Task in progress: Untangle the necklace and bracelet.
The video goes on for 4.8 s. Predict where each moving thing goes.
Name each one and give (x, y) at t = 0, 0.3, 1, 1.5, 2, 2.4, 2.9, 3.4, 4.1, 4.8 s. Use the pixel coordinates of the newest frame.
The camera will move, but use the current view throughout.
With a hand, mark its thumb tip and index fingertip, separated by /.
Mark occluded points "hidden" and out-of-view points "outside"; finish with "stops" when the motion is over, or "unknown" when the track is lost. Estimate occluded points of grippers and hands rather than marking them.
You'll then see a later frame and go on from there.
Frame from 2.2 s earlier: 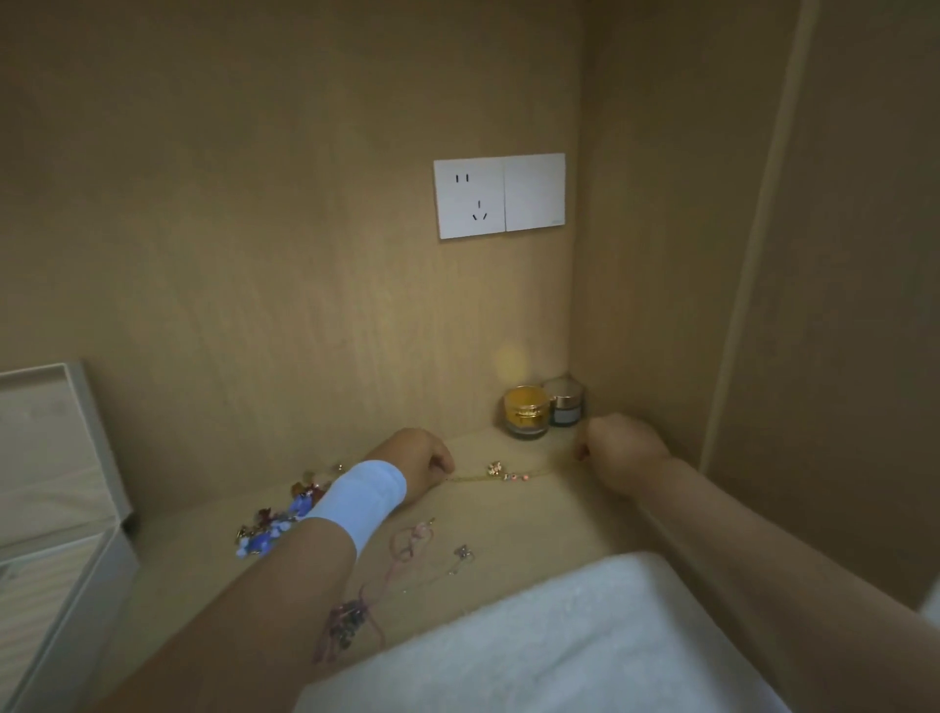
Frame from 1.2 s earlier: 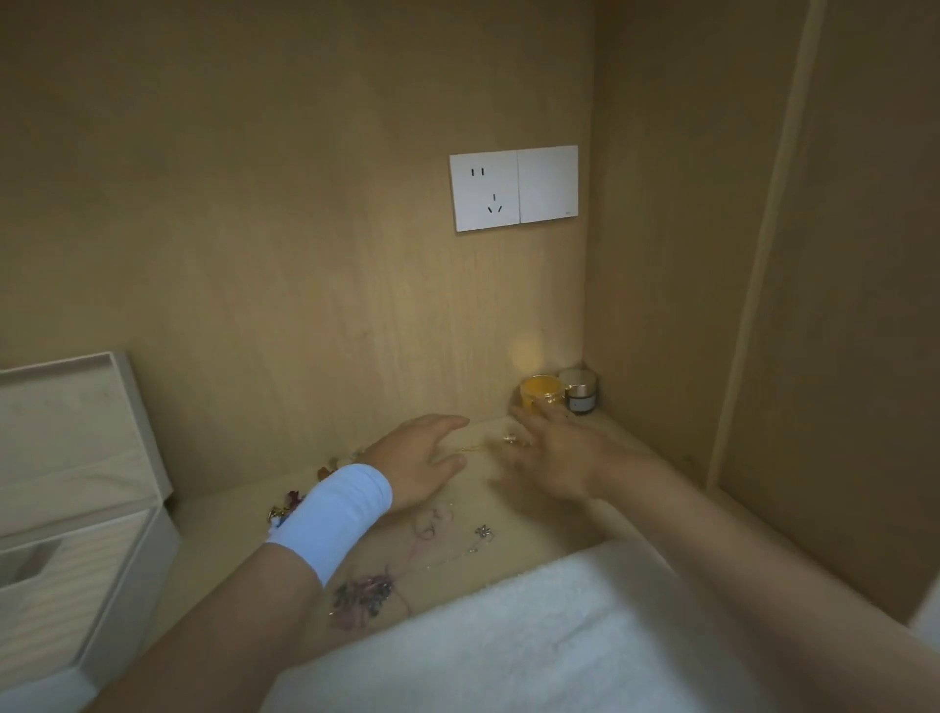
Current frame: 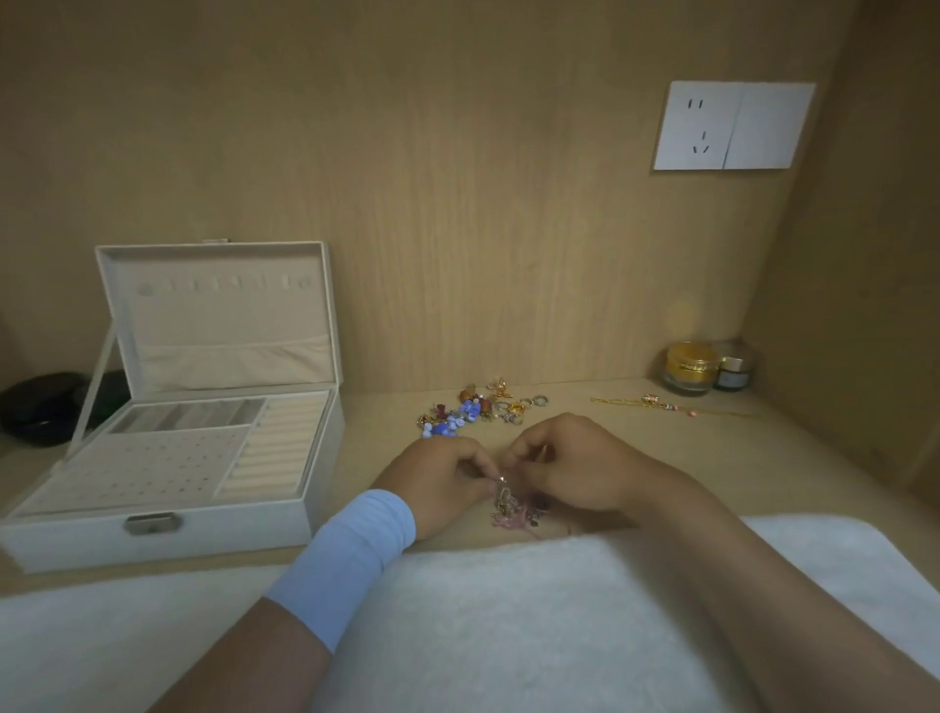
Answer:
thin silver chain necklace: (504, 484) (492, 459) (458, 466) (434, 438) (430, 436) (432, 437) (438, 451) (433, 465) (451, 470) (420, 420)
pink cord bracelet with charms: (514, 515) (506, 506) (494, 506) (459, 494) (456, 492) (471, 494) stops
left hand: (499, 483)/(500, 482) (480, 450)/(493, 433) (443, 444)/(465, 453) (424, 395)/(442, 397) (408, 398)/(422, 397) (415, 404)/(424, 402) (399, 410)/(423, 421) (389, 453)/(392, 469) (429, 487)/(432, 492) (402, 398)/(426, 400)
right hand: (519, 471)/(505, 473) (489, 466)/(492, 474) (513, 436)/(503, 454) (447, 445)/(442, 456) (452, 465)/(440, 464) (452, 473)/(447, 464) (458, 445)/(467, 454) (462, 455)/(464, 458) (468, 445)/(468, 454) (434, 431)/(431, 440)

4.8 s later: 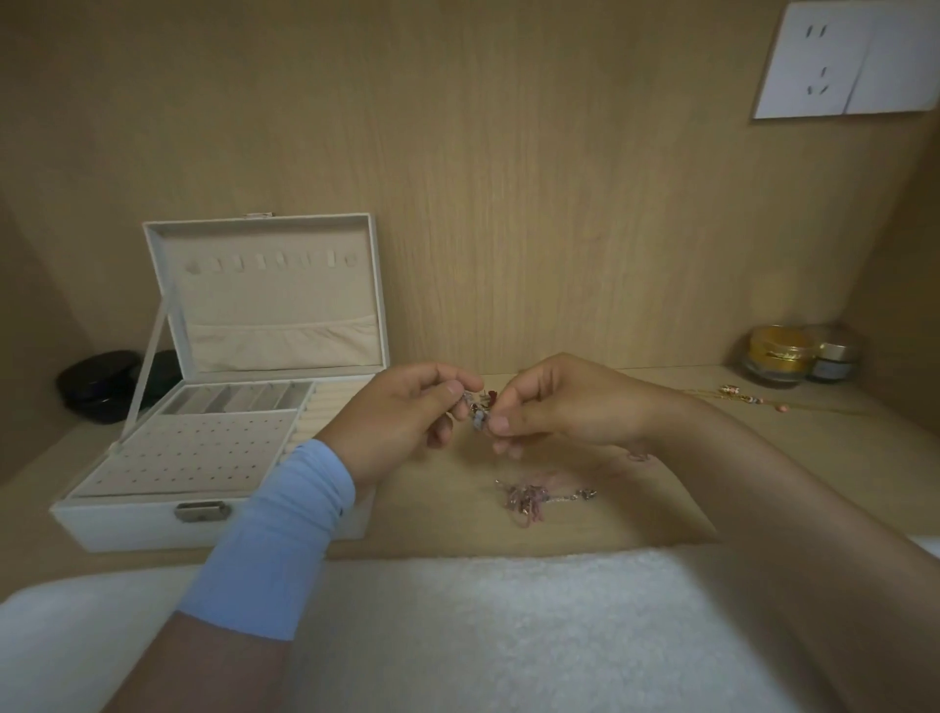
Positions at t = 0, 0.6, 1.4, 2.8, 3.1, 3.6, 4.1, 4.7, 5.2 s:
thin silver chain necklace: (476, 412) (484, 395) (513, 400) (492, 417) (489, 417) (489, 435) (487, 435) (496, 418) (505, 408)
left hand: (456, 386)/(482, 389) (444, 366)/(457, 395) (473, 427)/(492, 423) (480, 421)/(484, 437) (476, 416)/(480, 434) (481, 429)/(483, 450) (475, 420)/(478, 443) (480, 413)/(486, 412) (491, 414)/(508, 428)
right hand: (491, 424)/(488, 434) (512, 404)/(513, 399) (561, 368)/(566, 379) (500, 414)/(501, 425) (499, 410)/(505, 423) (499, 426)/(499, 434) (501, 431)/(506, 437) (505, 405)/(506, 424) (513, 408)/(524, 398)

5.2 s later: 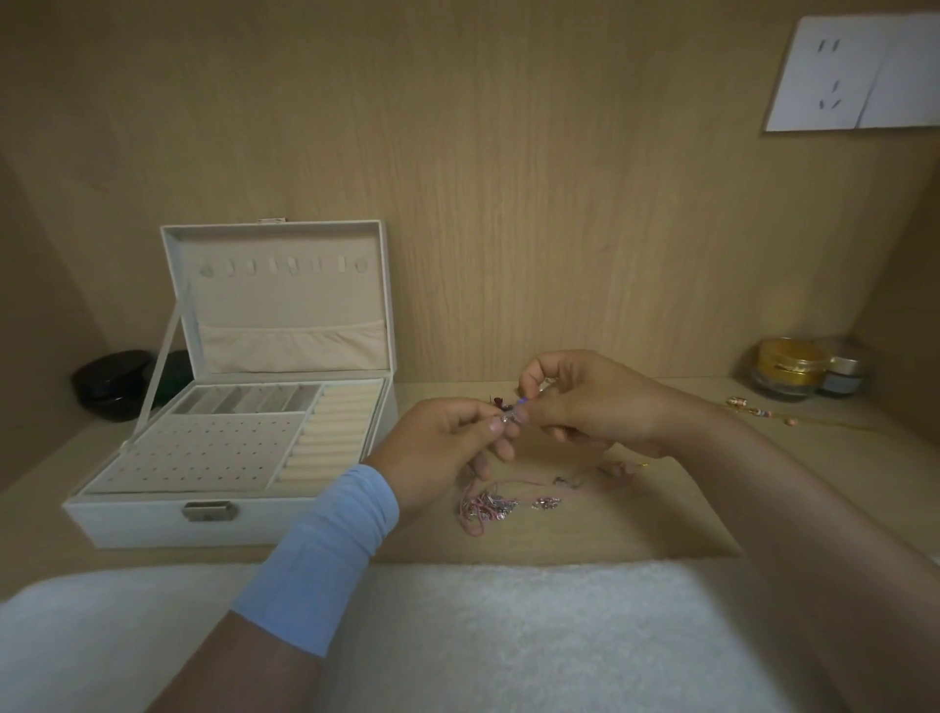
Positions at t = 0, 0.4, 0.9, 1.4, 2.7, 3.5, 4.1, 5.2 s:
thin silver chain necklace: (510, 416) (508, 412) (503, 410) (502, 408) (508, 407) (680, 407) (804, 425) (771, 434)
left hand: (495, 422)/(512, 436) (487, 411)/(504, 439) (493, 431)/(503, 438) (483, 419)/(489, 426) (527, 425)/(528, 398) (554, 400)/(572, 409) (678, 410)/(681, 421) (637, 420)/(646, 398)
right hand: (518, 416)/(529, 406) (519, 418)/(513, 412) (514, 405)/(510, 416) (518, 407)/(517, 421) (527, 399)/(513, 395) (732, 404)/(721, 422) (850, 433)/(856, 445) (791, 431)/(761, 405)

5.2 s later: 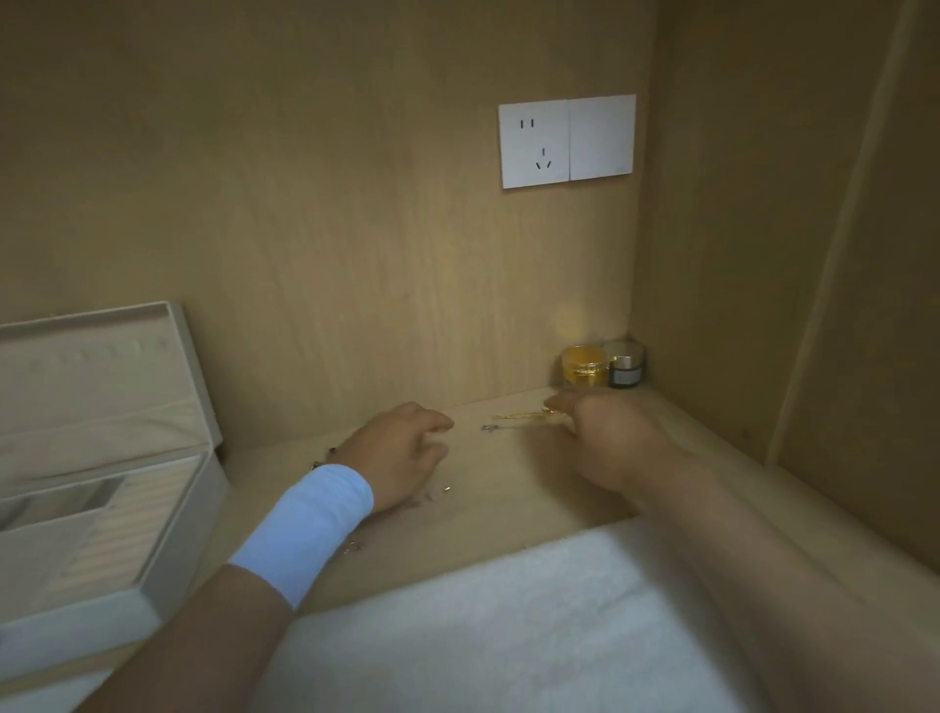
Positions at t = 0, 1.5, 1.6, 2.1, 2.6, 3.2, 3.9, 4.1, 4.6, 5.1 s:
silver chain with butterfly pendant: (339, 546) (339, 546) (339, 546) (324, 547) (334, 468) (393, 420) (381, 431) (363, 535) (418, 601) (431, 592)
pink cord bracelet with charms: (419, 501) (312, 556) (310, 556) (297, 569) (284, 559) (324, 535) (355, 520) (310, 547) (294, 580) (325, 567)
left hand: (443, 444)/(454, 422) (310, 514)/(321, 516) (311, 531)/(314, 530) (311, 538)/(304, 557) (299, 477)/(305, 495) (293, 491)/(299, 506) (354, 523)/(348, 542) (316, 511)/(315, 526) (324, 524)/(332, 539) (306, 576)/(309, 572)
right hand: (563, 428)/(546, 409) (364, 518)/(355, 519) (368, 509)/(361, 509) (353, 528)/(351, 529) (375, 431)/(360, 443) (406, 399)/(395, 401) (386, 401)/(375, 410) (384, 516)/(382, 527) (306, 607)/(334, 588) (387, 572)/(388, 574)

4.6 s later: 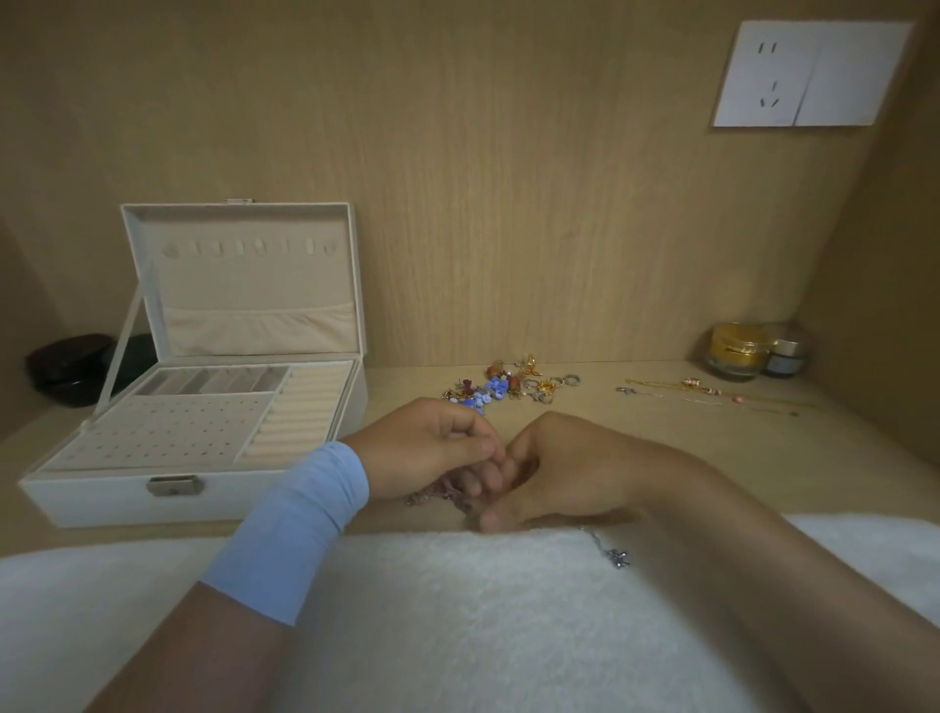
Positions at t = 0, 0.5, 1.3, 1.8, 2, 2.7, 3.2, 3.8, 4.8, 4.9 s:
silver chain with butterfly pendant: (599, 542) (596, 537) (614, 552) (614, 552) (614, 552) (614, 552) (614, 552) (568, 482) (576, 485) (577, 485)
pink cord bracelet with charms: (458, 494) (480, 490) (460, 478) (482, 471) (482, 456) (454, 468) (485, 463) (472, 453) (486, 461) (484, 460)
left hand: (488, 448)/(499, 464) (459, 493)/(464, 491) (444, 441)/(458, 448) (457, 468)/(460, 472) (474, 433)/(479, 443) (452, 402)/(458, 405) (476, 460)/(489, 453) (484, 411)/(497, 422) (471, 412)/(478, 430) (474, 411)/(481, 430)
right hand: (478, 522)/(497, 511) (545, 509)/(544, 510) (487, 479)/(484, 471) (519, 462)/(512, 468) (487, 453)/(492, 452) (476, 465)/(479, 435) (490, 467)/(493, 475) (530, 377)/(524, 397) (509, 437)/(513, 449) (513, 431)/(527, 450)

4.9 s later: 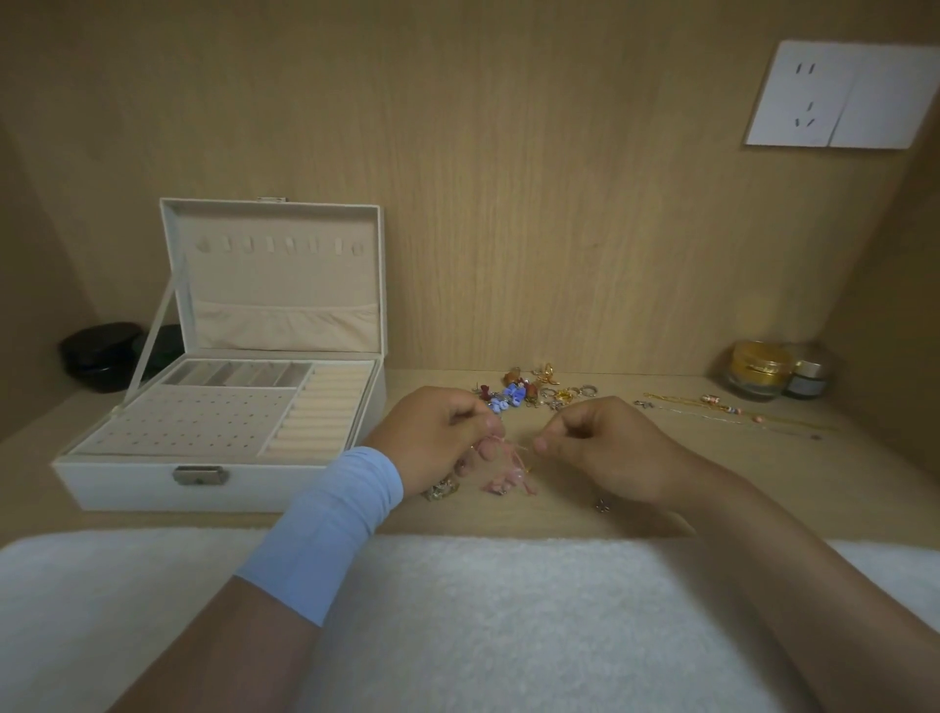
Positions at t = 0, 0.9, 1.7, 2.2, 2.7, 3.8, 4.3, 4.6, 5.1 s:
silver chain with butterfly pendant: (595, 497) (595, 501) (595, 500) (597, 503) (599, 501) (548, 447) (574, 425) (544, 412) (614, 375)
pink cord bracelet with charms: (502, 468) (516, 456) (510, 456) (502, 448) (494, 448) (484, 464) (504, 475) stops
left hand: (494, 418)/(501, 436) (491, 453)/(500, 434) (492, 425)/(490, 443) (483, 397)/(489, 426) (489, 402)/(492, 421) (466, 363)/(477, 378) (457, 417)/(451, 425) (537, 408)/(544, 368) (579, 376)/(579, 401)
right hand: (532, 440)/(545, 459) (527, 433)/(518, 444) (521, 421)/(515, 425) (522, 450)/(527, 444) (526, 441)/(514, 409) (543, 442)/(542, 449) (575, 421)/(575, 441) (534, 418)/(545, 442) (646, 369)/(644, 379)

